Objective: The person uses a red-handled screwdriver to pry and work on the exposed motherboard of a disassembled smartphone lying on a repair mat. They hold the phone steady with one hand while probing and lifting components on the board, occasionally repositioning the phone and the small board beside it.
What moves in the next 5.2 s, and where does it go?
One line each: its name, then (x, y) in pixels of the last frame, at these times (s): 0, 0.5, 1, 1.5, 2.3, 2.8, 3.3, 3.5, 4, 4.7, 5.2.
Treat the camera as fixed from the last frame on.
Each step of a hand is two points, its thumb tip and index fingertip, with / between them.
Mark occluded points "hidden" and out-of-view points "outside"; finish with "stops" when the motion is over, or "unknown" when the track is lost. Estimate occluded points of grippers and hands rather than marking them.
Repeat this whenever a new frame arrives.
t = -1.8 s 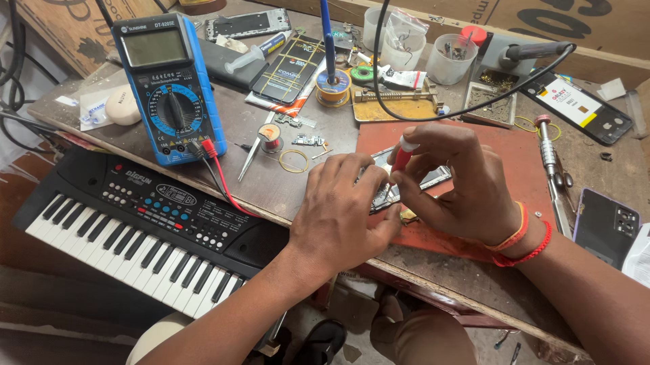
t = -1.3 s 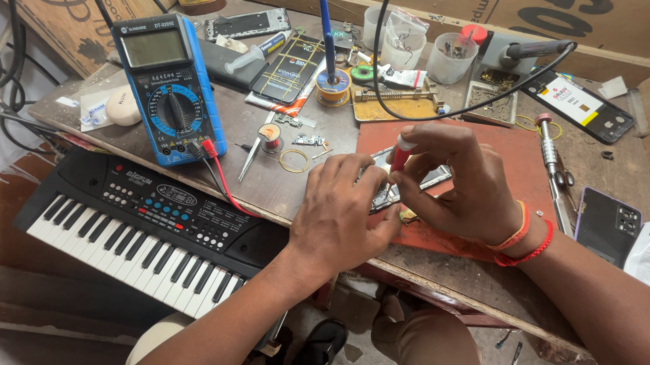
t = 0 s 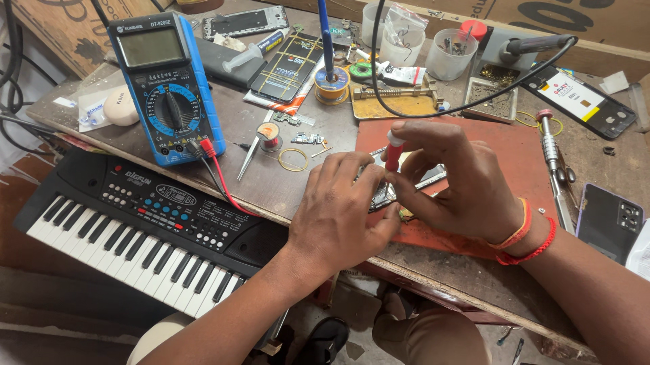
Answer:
right hand: (391, 179)/(403, 128) (389, 183)/(399, 133) (389, 184)/(398, 133) (388, 180)/(399, 129) (387, 179)/(396, 129) (388, 181)/(398, 128) (387, 184)/(395, 133) stops

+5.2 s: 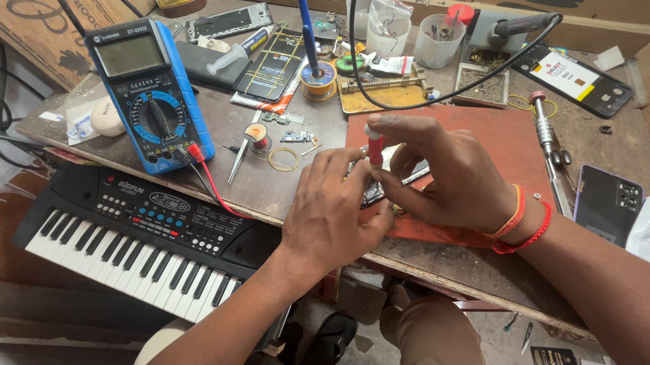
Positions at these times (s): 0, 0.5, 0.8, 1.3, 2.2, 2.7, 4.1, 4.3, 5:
red-handled screwdriver: (376, 155) (375, 155) (374, 158) (369, 168) (371, 167) (371, 165) (365, 176) (364, 178) (372, 159)
left hand: (384, 207)/(367, 166) (384, 206)/(369, 168) (383, 210)/(369, 171) (382, 211)/(371, 171) (382, 215)/(369, 178) (384, 214)/(371, 179) (374, 212)/(364, 179) (371, 212)/(363, 182) (381, 207)/(369, 170)
right hand: (378, 177)/(380, 122) (377, 178)/(379, 124) (377, 181)/(377, 127) (375, 191)/(369, 140) (376, 189)/(370, 137) (376, 188)/(371, 134) (369, 199)/(357, 151) (365, 200)/(355, 151) (378, 177)/(375, 130)

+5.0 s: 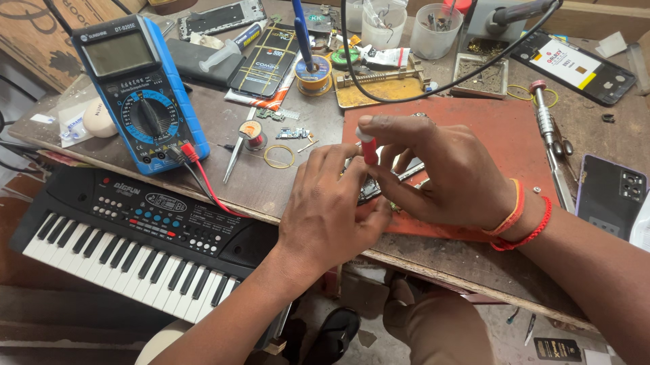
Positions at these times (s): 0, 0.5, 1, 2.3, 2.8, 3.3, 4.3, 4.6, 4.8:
red-handled screwdriver: (370, 154) (385, 139) (396, 135) (401, 128) (397, 130) (398, 129) (398, 130) (411, 118) (412, 118)
left hand: (380, 203)/(367, 165) (388, 203)/(373, 161) (398, 197)/(371, 154) (393, 198)/(370, 154) (388, 200)/(371, 155) (390, 199)/(372, 153) (393, 198)/(371, 155) (387, 199)/(370, 156) (388, 200)/(372, 156)
right hand: (376, 172)/(371, 124) (383, 156)/(401, 100) (390, 146)/(414, 97) (406, 144)/(417, 98) (400, 145)/(409, 101) (400, 143)/(412, 99) (399, 143)/(413, 100) (410, 128)/(435, 74) (411, 130)/(439, 80)

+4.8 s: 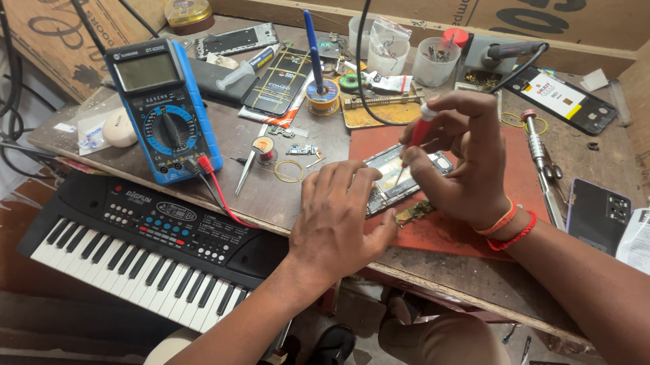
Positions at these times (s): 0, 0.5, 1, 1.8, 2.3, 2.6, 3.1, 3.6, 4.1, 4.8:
red-handled screwdriver: (414, 140) (424, 136) (418, 138) (411, 142) (407, 133) (404, 135) stops
left hand: (390, 216)/(375, 173) (390, 215)/(376, 172) (392, 215)/(386, 190) (391, 214)/(375, 167) (380, 211)/(364, 148) (380, 212)/(364, 149) (383, 212)/(365, 150) (380, 210)/(361, 147) stops
right hand: (413, 151)/(439, 106) (422, 138)/(444, 104) (412, 144)/(434, 103) (406, 152)/(426, 111) (402, 143)/(431, 99) (401, 144)/(427, 102) (397, 145)/(422, 103) (397, 147)/(426, 99) (398, 148)/(419, 104) (396, 150)/(414, 108)

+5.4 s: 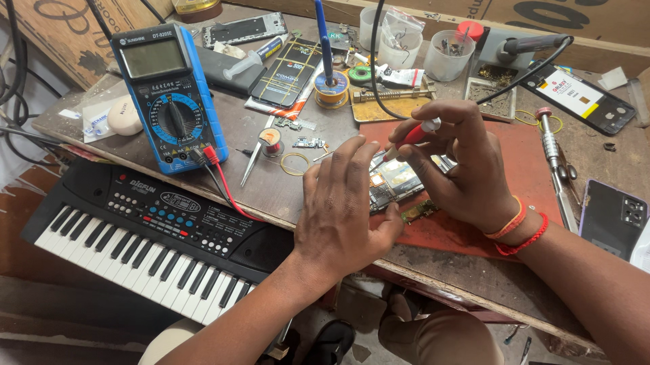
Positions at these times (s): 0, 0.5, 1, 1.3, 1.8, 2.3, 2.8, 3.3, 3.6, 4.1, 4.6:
red-handled screwdriver: (408, 140) (409, 141) (404, 153) (405, 152) (406, 151) (404, 156) (402, 164) (403, 164) (403, 163) (402, 166) (400, 169)
left hand: (390, 208)/(374, 139) (390, 207)/(372, 144) (392, 211)/(373, 150) (392, 211)/(374, 149) (392, 210)/(374, 150) (393, 211)/(377, 154) (396, 213)/(377, 162) (396, 213)/(378, 160) stops
right hand: (403, 149)/(422, 114) (402, 152)/(420, 118) (396, 164)/(409, 133) (398, 160)/(408, 133) (398, 161)/(408, 134) (395, 164)/(400, 142) (390, 178)/(394, 153) stops

